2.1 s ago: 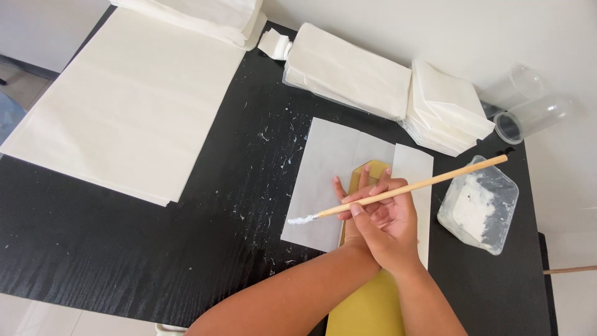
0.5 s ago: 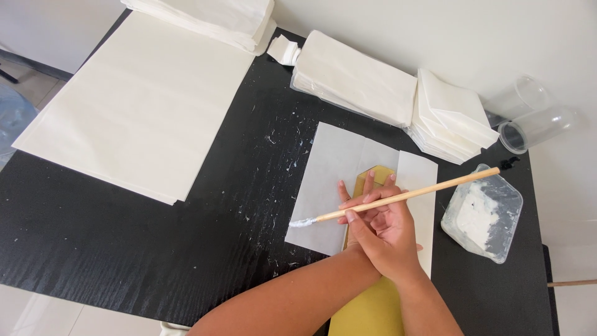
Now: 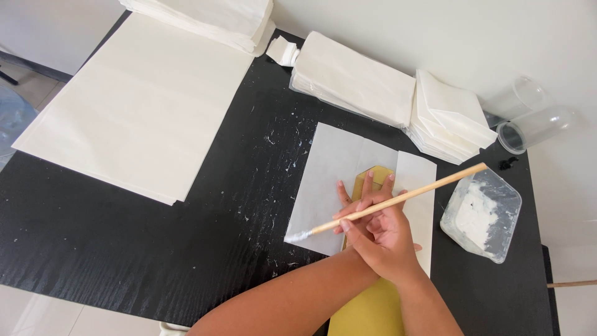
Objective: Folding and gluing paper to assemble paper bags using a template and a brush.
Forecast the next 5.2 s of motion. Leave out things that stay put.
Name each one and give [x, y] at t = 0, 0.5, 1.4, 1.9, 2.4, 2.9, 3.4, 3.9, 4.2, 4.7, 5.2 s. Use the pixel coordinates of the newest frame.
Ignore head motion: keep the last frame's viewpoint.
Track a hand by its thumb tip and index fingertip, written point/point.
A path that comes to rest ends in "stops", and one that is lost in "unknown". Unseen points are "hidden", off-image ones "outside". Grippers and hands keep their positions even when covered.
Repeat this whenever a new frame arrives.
long wooden glue brush: [387, 203] [389, 205] [402, 198] [405, 209] [401, 212] [395, 219] [397, 186] [386, 177] [388, 175] [396, 174] [396, 175]
left hand: [346, 219]/[337, 208] [345, 217]/[338, 212] [355, 213]/[345, 220] [359, 214]/[342, 213] [359, 217]/[338, 199] [356, 220]/[334, 196] [362, 228]/[359, 195] [395, 239]/[378, 205] [395, 239]/[379, 204] [394, 240]/[382, 202] [393, 240]/[384, 199]
right hand: [357, 217]/[370, 210] [356, 217]/[368, 211] [352, 219]/[363, 214] [352, 223]/[362, 219] [349, 223]/[358, 221] [346, 226]/[353, 224] [365, 197]/[373, 191] [358, 185]/[365, 180] [362, 183]/[369, 179] [365, 180]/[371, 176] [365, 180]/[373, 177]

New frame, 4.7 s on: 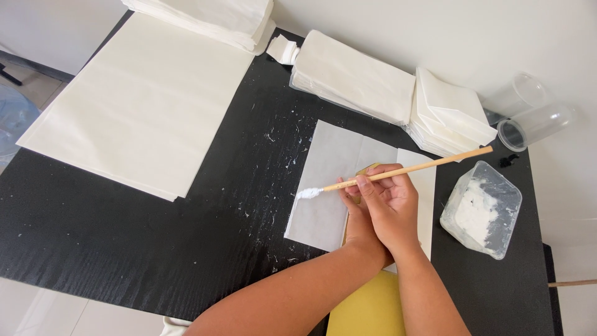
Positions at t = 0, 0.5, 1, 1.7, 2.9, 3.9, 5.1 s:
long wooden glue brush: [395, 173] [395, 174] [404, 179] [406, 187] [396, 139] [380, 129] [390, 138]
left hand: [394, 239]/[382, 201] [393, 239]/[384, 199] [387, 236]/[384, 196] [356, 194]/[352, 179] [413, 237]/[395, 186] [399, 241]/[403, 190] [396, 235]/[394, 189]
right hand: [364, 179]/[371, 175] [364, 179]/[372, 176] [365, 182]/[376, 178] [366, 183]/[378, 178] [377, 140]/[378, 145] [352, 136]/[360, 137] [360, 145]/[367, 138]

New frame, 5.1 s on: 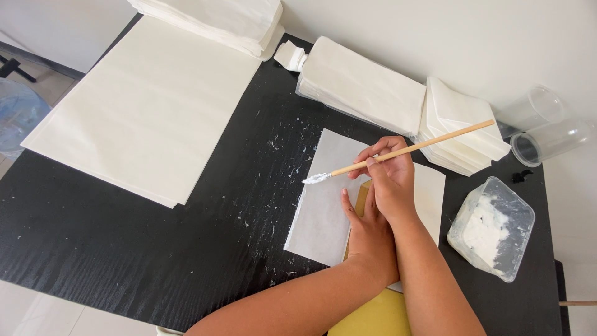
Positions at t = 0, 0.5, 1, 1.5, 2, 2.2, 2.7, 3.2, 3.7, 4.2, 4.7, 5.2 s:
long wooden glue brush: [398, 153] [402, 152] [399, 155] [399, 155] [398, 151] [404, 147] [403, 148] [415, 156] [417, 155] [411, 148] [403, 140] [414, 142]
right hand: [368, 159]/[374, 153] [369, 159]/[376, 153] [370, 161]/[376, 155] [369, 162]/[376, 156] [368, 155]/[377, 154] [370, 149]/[380, 149] [372, 149]/[382, 151] [377, 156]/[386, 150] [377, 156]/[384, 149] [378, 150]/[386, 147] [375, 142]/[383, 142] [379, 141]/[388, 141]

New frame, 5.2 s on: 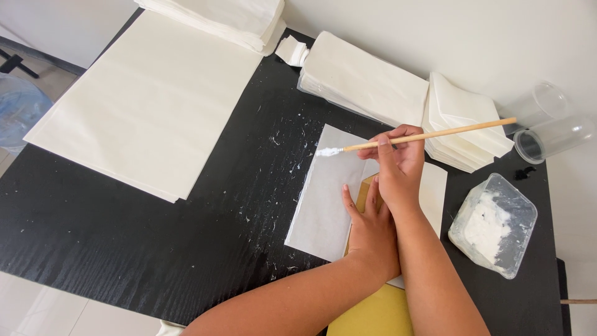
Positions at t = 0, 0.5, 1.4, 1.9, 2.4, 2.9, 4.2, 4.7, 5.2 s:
long wooden glue brush: [416, 137] [420, 141] [419, 143] [425, 140] [443, 134] [442, 138] [417, 126] [410, 133] [411, 130]
left hand: [404, 249]/[405, 198] [405, 249]/[405, 199] [405, 250]/[405, 199] [405, 249]/[406, 200] [426, 258]/[414, 200] [439, 259]/[418, 200] [418, 221]/[410, 190] [419, 220]/[413, 186] [417, 219]/[411, 185]
right hand: [381, 136]/[390, 136] [387, 140]/[395, 136] [385, 141]/[392, 136] [395, 135]/[401, 134] [425, 130]/[417, 130] [421, 134]/[413, 139] [401, 122]/[403, 123] [390, 131]/[393, 132] [391, 129]/[395, 130]

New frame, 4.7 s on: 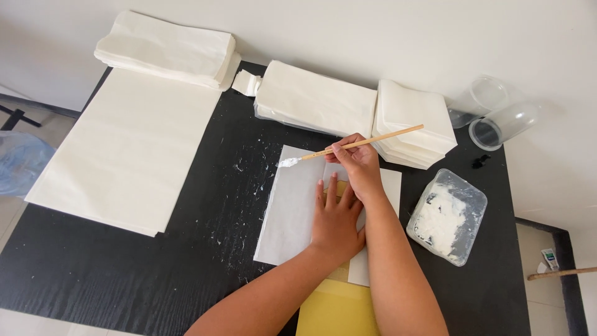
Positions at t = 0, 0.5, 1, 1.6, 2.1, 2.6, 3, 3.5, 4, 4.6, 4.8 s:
right hand: [333, 146]/[338, 145] [333, 145]/[338, 144] [333, 151]/[343, 147] [329, 155]/[338, 146] [331, 153]/[342, 145] [330, 152]/[340, 144] [339, 135]/[343, 138] [335, 133]/[338, 140] [341, 137]/[346, 137] [332, 151]/[341, 137] [332, 150]/[342, 136]

